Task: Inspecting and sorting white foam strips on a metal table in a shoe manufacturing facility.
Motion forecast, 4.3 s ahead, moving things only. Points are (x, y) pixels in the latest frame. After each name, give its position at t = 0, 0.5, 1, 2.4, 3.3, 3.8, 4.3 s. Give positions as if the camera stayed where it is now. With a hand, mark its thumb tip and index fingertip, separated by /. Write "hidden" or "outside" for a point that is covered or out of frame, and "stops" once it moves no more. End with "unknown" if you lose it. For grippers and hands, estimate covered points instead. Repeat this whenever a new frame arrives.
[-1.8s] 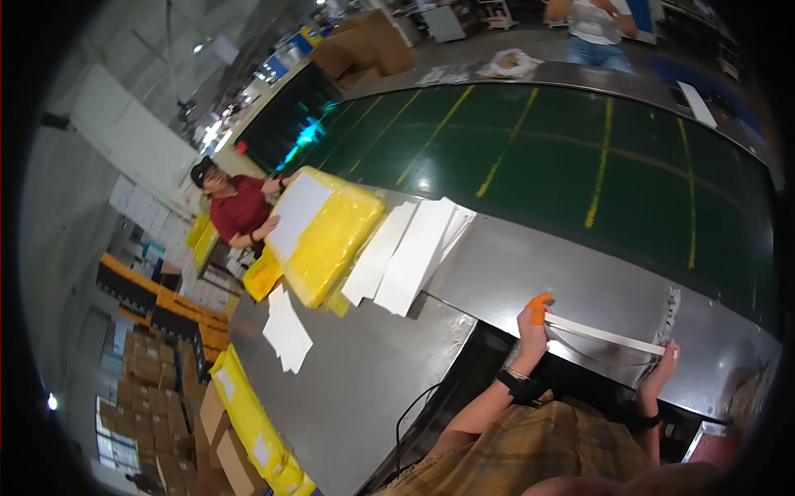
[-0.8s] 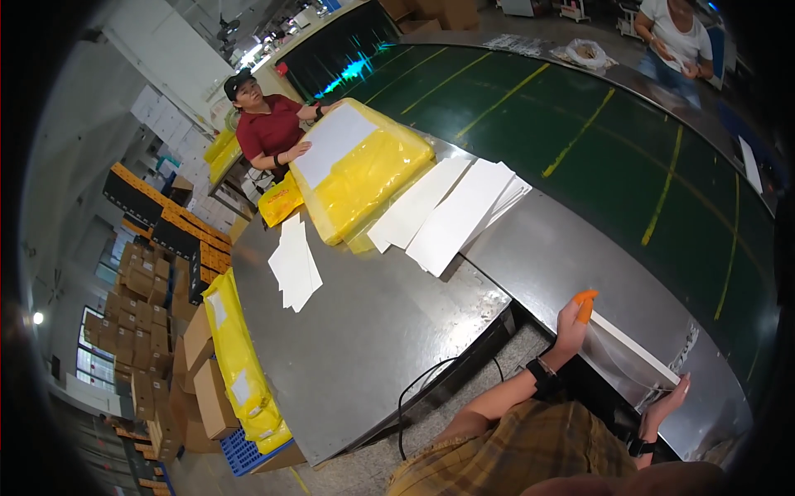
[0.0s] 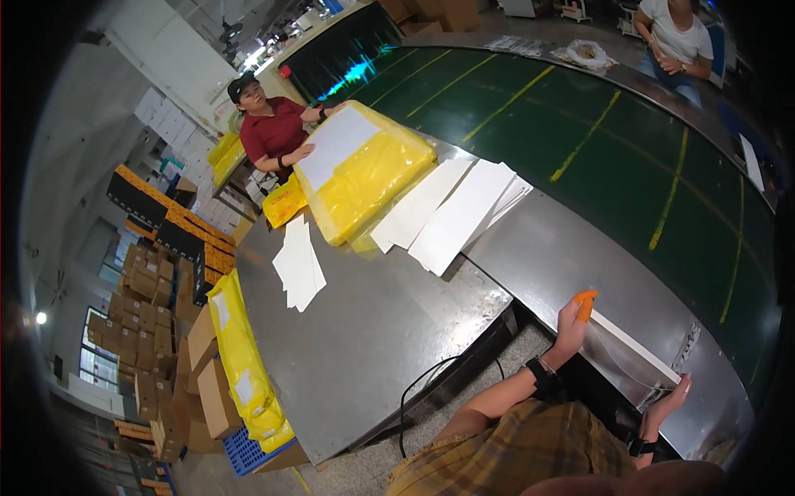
stack of white foam strips: (636, 350) (628, 350) (638, 342) (636, 338) (624, 339) (628, 337) (632, 341)
left hand: (588, 300)/(593, 294) (577, 298)/(587, 292) (586, 293)/(596, 288) (585, 296)/(585, 289) (574, 286)/(578, 280) (574, 285)/(582, 282) (584, 291)/(585, 290)
right hand: (688, 377)/(677, 379) (690, 378)/(679, 378) (696, 373)/(687, 371) (696, 374)/(694, 364) (682, 367)/(670, 366) stops

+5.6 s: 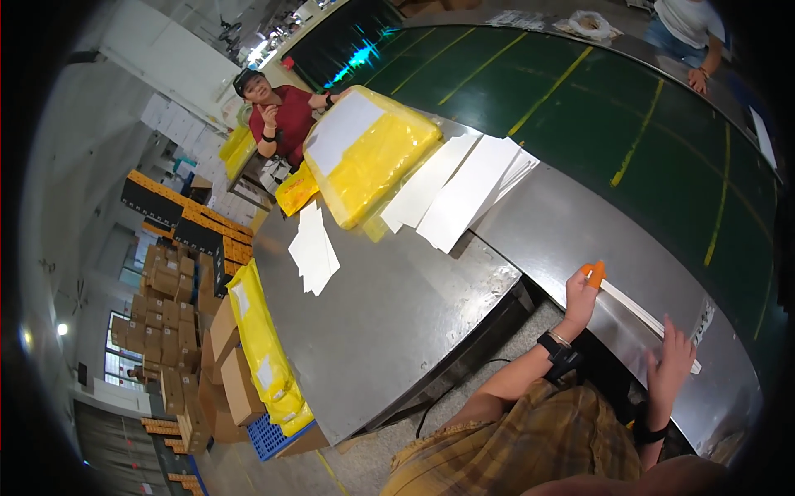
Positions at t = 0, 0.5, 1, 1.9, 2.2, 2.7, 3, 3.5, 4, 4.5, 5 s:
stack of white foam strips: (642, 316) (642, 329) (651, 328) (651, 328) (652, 330) (652, 331) (652, 333) (651, 334) (651, 327) (655, 335) (655, 322)
left hand: (598, 266)/(603, 276) (618, 267)/(609, 242) (652, 315)/(642, 306) (660, 308)/(647, 302) (660, 309)/(646, 303) (659, 310)/(646, 303) (658, 311)/(645, 304) (660, 309)/(647, 305) (659, 304)/(645, 300) (558, 60)/(557, 57) (408, 193)/(414, 198)
right hand: (650, 353)/(667, 324) (657, 349)/(664, 344) (658, 346)/(669, 341) (664, 336)/(672, 327) (663, 337)/(671, 327) (668, 337)/(675, 322) (669, 336)/(677, 318) (673, 331)/(677, 320) (661, 333)/(670, 321) (665, 346)/(676, 338) (665, 331)/(673, 325)

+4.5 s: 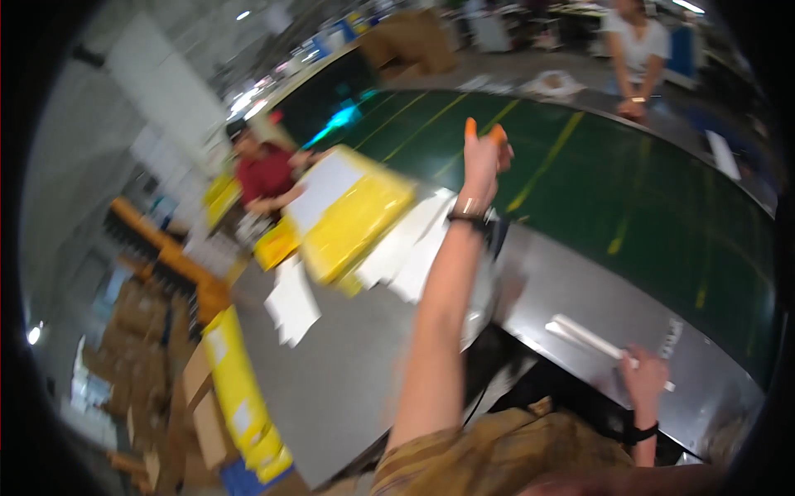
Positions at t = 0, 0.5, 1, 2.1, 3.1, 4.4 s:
left hand: (498, 130)/(499, 127) (373, 256)/(378, 261) (506, 263)/(506, 252) (583, 318)/(583, 300) (598, 317)/(595, 306) (376, 228)/(387, 223)

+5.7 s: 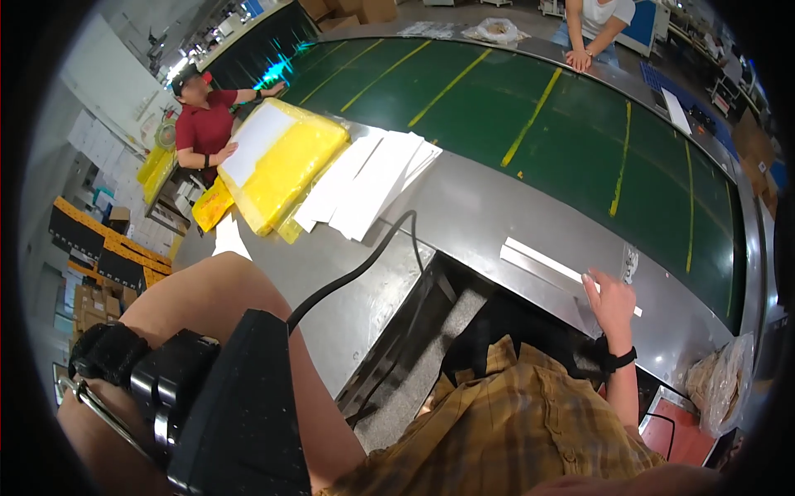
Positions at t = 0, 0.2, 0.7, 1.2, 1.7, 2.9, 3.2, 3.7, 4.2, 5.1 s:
stack of white foam strips: (575, 275) (577, 272) (575, 271) (579, 275) (574, 275) (583, 280) (579, 269) (583, 268) (582, 276) (558, 271)
left hand: (171, 86)/(188, 54) (147, 84)/(160, 49) (119, 118)/(119, 92) (133, 132)/(127, 107) (265, 35)/(264, 11) (115, 49)/(121, 23) (202, 96)/(200, 93) (541, 245)/(567, 197) (550, 273)/(553, 250) (549, 278)/(540, 261)
right hand: (587, 280)/(595, 274) (590, 275)/(598, 270) (587, 276)/(596, 272) (590, 280)/(599, 276) (586, 280)/(595, 278) (595, 283)/(603, 279) (589, 279)/(599, 270) (584, 286)/(602, 288) (585, 291)/(601, 291) (556, 193)/(561, 176)

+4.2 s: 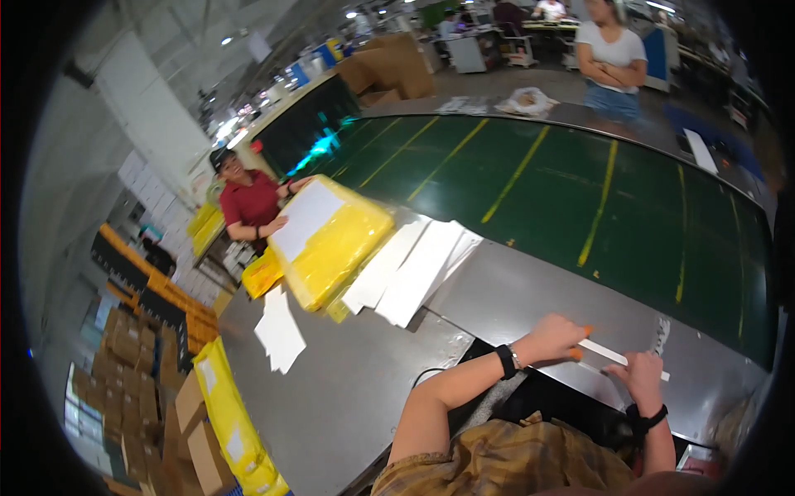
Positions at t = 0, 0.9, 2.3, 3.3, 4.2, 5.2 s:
stack of white foam strips: (611, 355) (588, 353) stops
left hand: (580, 356)/(584, 333) (579, 360)/(571, 345) (582, 358)/(573, 346) (581, 358)/(570, 345) (580, 358)/(576, 340) (582, 358)/(578, 339)
right hand: (614, 368)/(629, 367) (584, 281)/(590, 263) (608, 285)/(612, 274) (598, 322)/(600, 296) (586, 354)/(593, 292) (586, 354)/(594, 292)

